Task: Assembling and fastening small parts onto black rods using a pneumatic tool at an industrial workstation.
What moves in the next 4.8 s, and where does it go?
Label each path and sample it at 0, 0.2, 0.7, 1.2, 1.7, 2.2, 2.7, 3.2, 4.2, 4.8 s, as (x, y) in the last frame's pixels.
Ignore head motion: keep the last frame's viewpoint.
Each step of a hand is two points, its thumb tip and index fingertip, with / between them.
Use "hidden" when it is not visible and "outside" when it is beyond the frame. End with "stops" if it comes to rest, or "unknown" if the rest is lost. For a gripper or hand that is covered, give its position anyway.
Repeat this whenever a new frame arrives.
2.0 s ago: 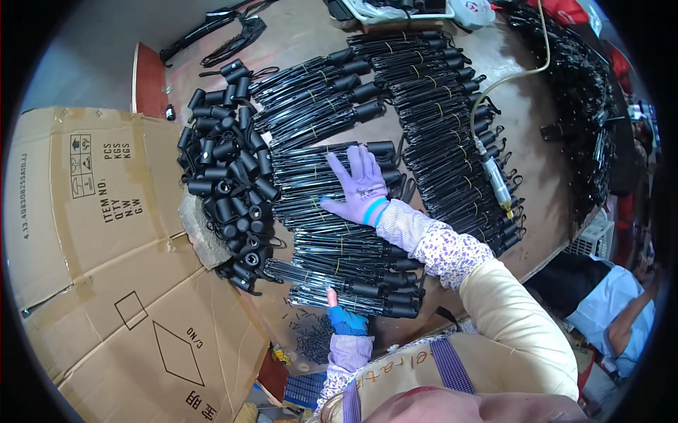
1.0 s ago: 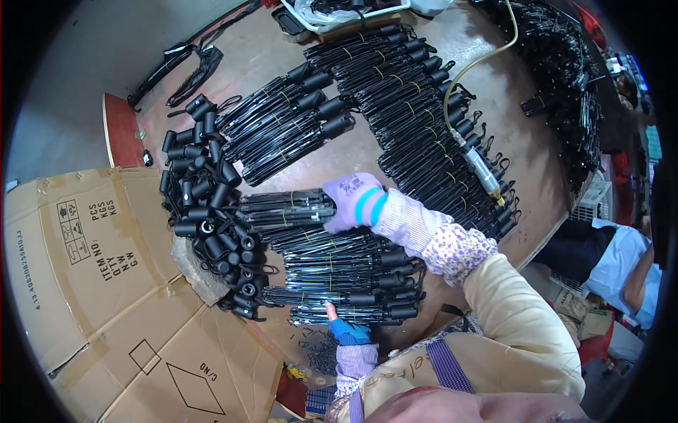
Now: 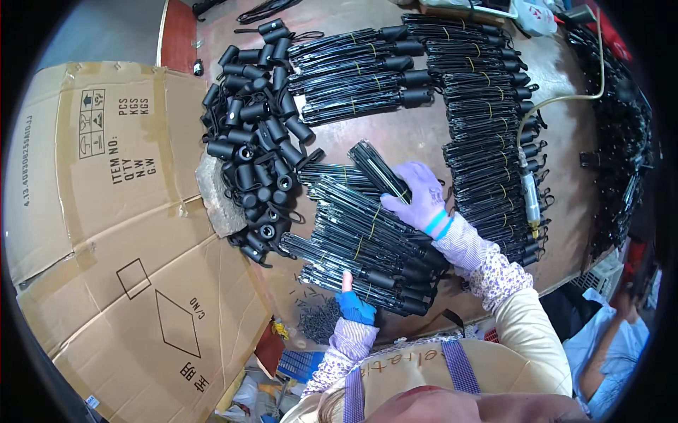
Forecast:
stack of black umbrella frames: (366, 249) (371, 250) (375, 243) (373, 232) (381, 201) (388, 189) (388, 191) (382, 199) (389, 201) (382, 199)
small bunch of black umbrella frames: (392, 188) (385, 208) (390, 209) hidden hidden hidden hidden hidden hidden hidden
bunch of black umbrella frames: (362, 91) (362, 91) (362, 91) (353, 99) (363, 98) (377, 95) (377, 79) (378, 137) hidden hidden
pair of black umbrella frames: (355, 49) (355, 49) (355, 49) (355, 49) (355, 49) (355, 49) (355, 49) (355, 49) (363, 26) (366, 136)
left hand: (345, 273)/(350, 262) (348, 275)/(355, 263) (349, 277)/(354, 265) (343, 267)/(351, 257) (359, 235)/(363, 230) (363, 222)/(365, 220) (363, 226)/(368, 221) (363, 240)/(361, 236) stops
right hand: (385, 199)/(392, 181) (388, 206)/(389, 186) (376, 115)/(367, 76) (369, 122)/(365, 68) (374, 120)/(378, 72) (388, 104)/(387, 78) (397, 101)/(396, 81) (394, 136)/(390, 112) (364, 42)/(366, 30) (372, 140)/(373, 109)

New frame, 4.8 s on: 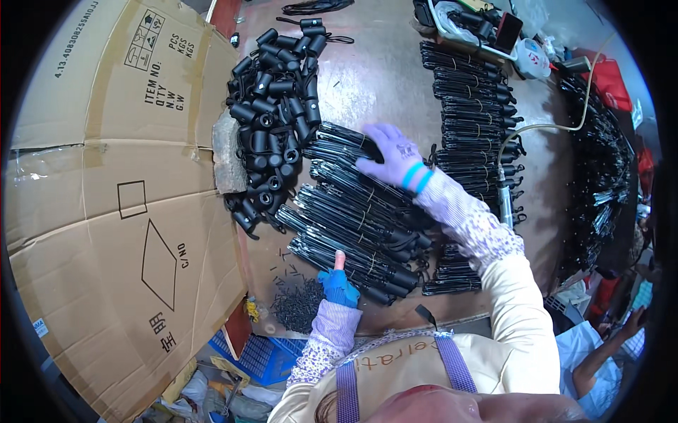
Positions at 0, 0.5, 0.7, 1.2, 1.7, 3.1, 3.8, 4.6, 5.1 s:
stack of black umbrella frames: (360, 219) (368, 234) (366, 239) (366, 238) (370, 247) (364, 253) (363, 263) (323, 322) (298, 323)
pair of black umbrella frames: (360, 148) (359, 170) (358, 178) (362, 181) (364, 192) hidden hidden hidden hidden
left hand: (339, 256)/(337, 255) (339, 269)/(336, 264) (339, 274)/(334, 268) (340, 275)/(335, 267) (331, 286)/(325, 272) (310, 254)/(322, 249) (324, 269)/(337, 256) (302, 316)/(306, 305) (277, 334)/(280, 313)
right hand: (360, 160)/(367, 130) (358, 182)/(379, 172) (367, 202)/(380, 187) (375, 184)/(370, 192) (373, 204)/(370, 216) (394, 215)/(379, 222) (393, 211)/(377, 223) (344, 225)/(347, 240) (342, 277)/(337, 282)

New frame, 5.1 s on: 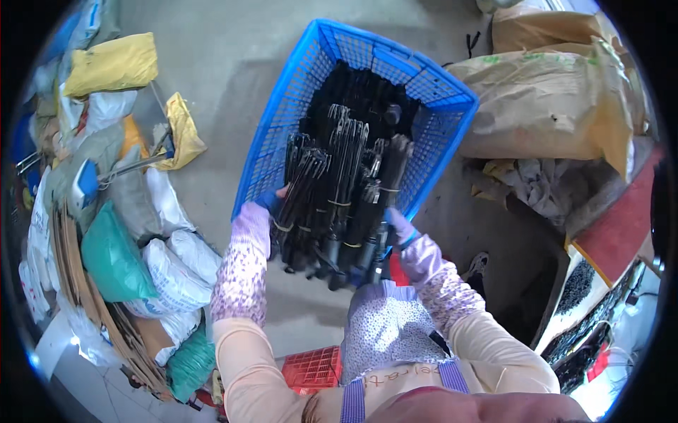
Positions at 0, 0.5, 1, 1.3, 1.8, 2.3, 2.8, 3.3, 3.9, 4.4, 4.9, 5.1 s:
stack of black umbrella frames: (339, 203) (324, 189) (327, 177) (327, 177) (327, 177) (327, 177) (327, 177) (327, 177) hidden hidden hidden hidden
silver pneumatic screwdriver: (552, 314) (552, 314) (552, 314) (552, 314) (552, 314) (552, 314) (552, 314) (552, 314) (552, 314) (550, 311) (550, 337) (536, 346)
left hand: (283, 179)/(303, 166) (319, 235)/(305, 220) (358, 314)/(351, 301) (361, 301)/(353, 290) (322, 257)/(319, 247) (356, 239)/(356, 225) (391, 249)/(389, 229) (430, 272)/(431, 250) (464, 309)/(469, 290) (472, 319)/(477, 302) (482, 321)/(501, 311) (473, 323)/(497, 316)
right hand: (381, 215)/(365, 210) (364, 212)/(375, 208) (393, 181)/(403, 175) (397, 173)/(406, 165) (366, 257)/(366, 260) (533, 217)/(525, 211) (536, 194)/(527, 194) (526, 271)/(521, 272) (517, 317)/(521, 311) (539, 297)/(546, 302) (533, 320)/(540, 324) (517, 335)/(525, 339)

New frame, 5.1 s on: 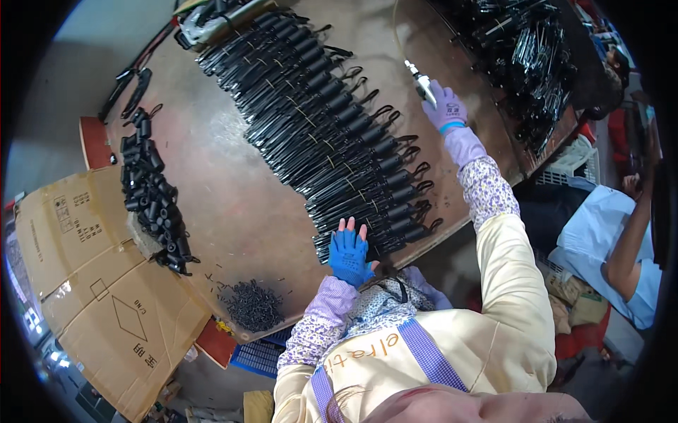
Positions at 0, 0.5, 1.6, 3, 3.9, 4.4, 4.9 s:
silver pneumatic screwdriver: (427, 90) (535, 118) stops
long row of black umbrella frames: (355, 190) (350, 192) (334, 219) (351, 283) stops
short row of black umbrella frames: (278, 79) (278, 79) (278, 79) (286, 106) (224, 140) (227, 128) (229, 132)
left hand: (377, 260)/(367, 225) (378, 263)/(371, 225) (389, 320)/(379, 287) (337, 194)/(337, 127) (265, 230)/(257, 175) (232, 219)/(192, 190) (214, 223)/(174, 204)
right hand: (428, 104)/(434, 83) (387, 126)/(385, 98) (365, 154)/(356, 122) (301, 12)/(283, 7) (240, 56)/(236, 36) (355, 85)/(336, 66) (305, 106)/(293, 82)

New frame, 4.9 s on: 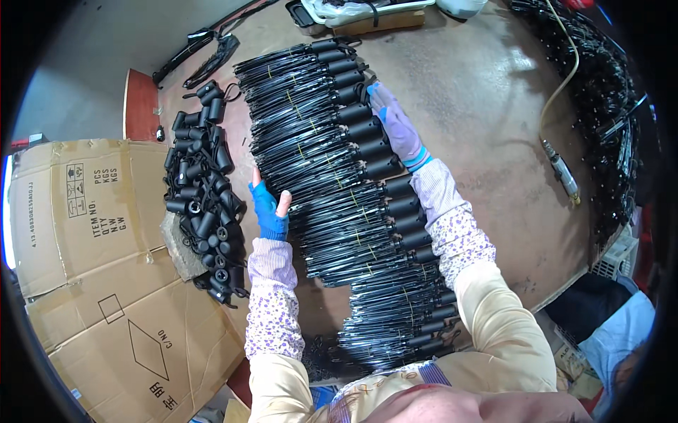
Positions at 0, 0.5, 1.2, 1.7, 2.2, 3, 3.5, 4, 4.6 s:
silver pneumatic screwdriver: (564, 174) (564, 174) (564, 174) (564, 174) (564, 174) (564, 174) (564, 174) (555, 131) (537, 173)
long row of black umbrella frames: (387, 270) (386, 281) (384, 312) (373, 319) (367, 311) (362, 300) stops
short row of black umbrella frames: (312, 122) (276, 122) stops
left hand: (285, 191)/(253, 168) (311, 242)/(280, 214) (339, 325)/(317, 297) (349, 340)/(320, 314) (352, 331)/(320, 315) (334, 353)/(325, 348) (340, 340)/(336, 338) (366, 340)/(360, 339) (389, 336)/(387, 340)
right hand: (382, 111)/(375, 87) (437, 209)/(436, 175) (448, 261)/(452, 223) (469, 278)/(466, 240) (459, 296)/(462, 264) (478, 167)/(483, 143) (438, 242)/(432, 230) (550, 133)/(562, 115) (522, 180)/(532, 155)

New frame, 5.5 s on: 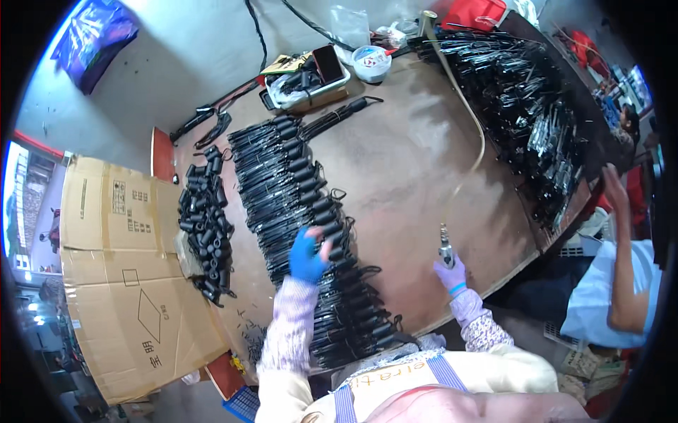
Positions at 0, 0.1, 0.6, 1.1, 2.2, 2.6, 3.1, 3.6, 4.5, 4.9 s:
silver pneumatic screwdriver: (447, 254) (448, 259) (458, 295) (464, 294) (357, 244) (369, 238) (372, 248) (368, 256) (366, 263) (366, 263)
single black umbrella frame: (337, 116) (337, 116) (347, 136) (333, 117) hidden hidden hidden hidden hidden hidden
left hand: (328, 243)/(324, 233) (345, 210)/(338, 193) (349, 151)/(350, 131) (337, 134)/(337, 109) (305, 349)/(297, 343) (303, 322)/(299, 318) (270, 319)/(263, 311) (287, 309)/(282, 301) (263, 316)/(260, 316) (257, 320)/(253, 319)
right hand: (437, 265)/(443, 252) (436, 271)/(439, 260) (447, 318)/(453, 299) (454, 320)/(458, 301) (368, 254)/(370, 243) (377, 249)/(382, 229) (381, 257)/(385, 236) (378, 264)/(381, 242) (378, 271)/(380, 248) (378, 273)/(381, 251)

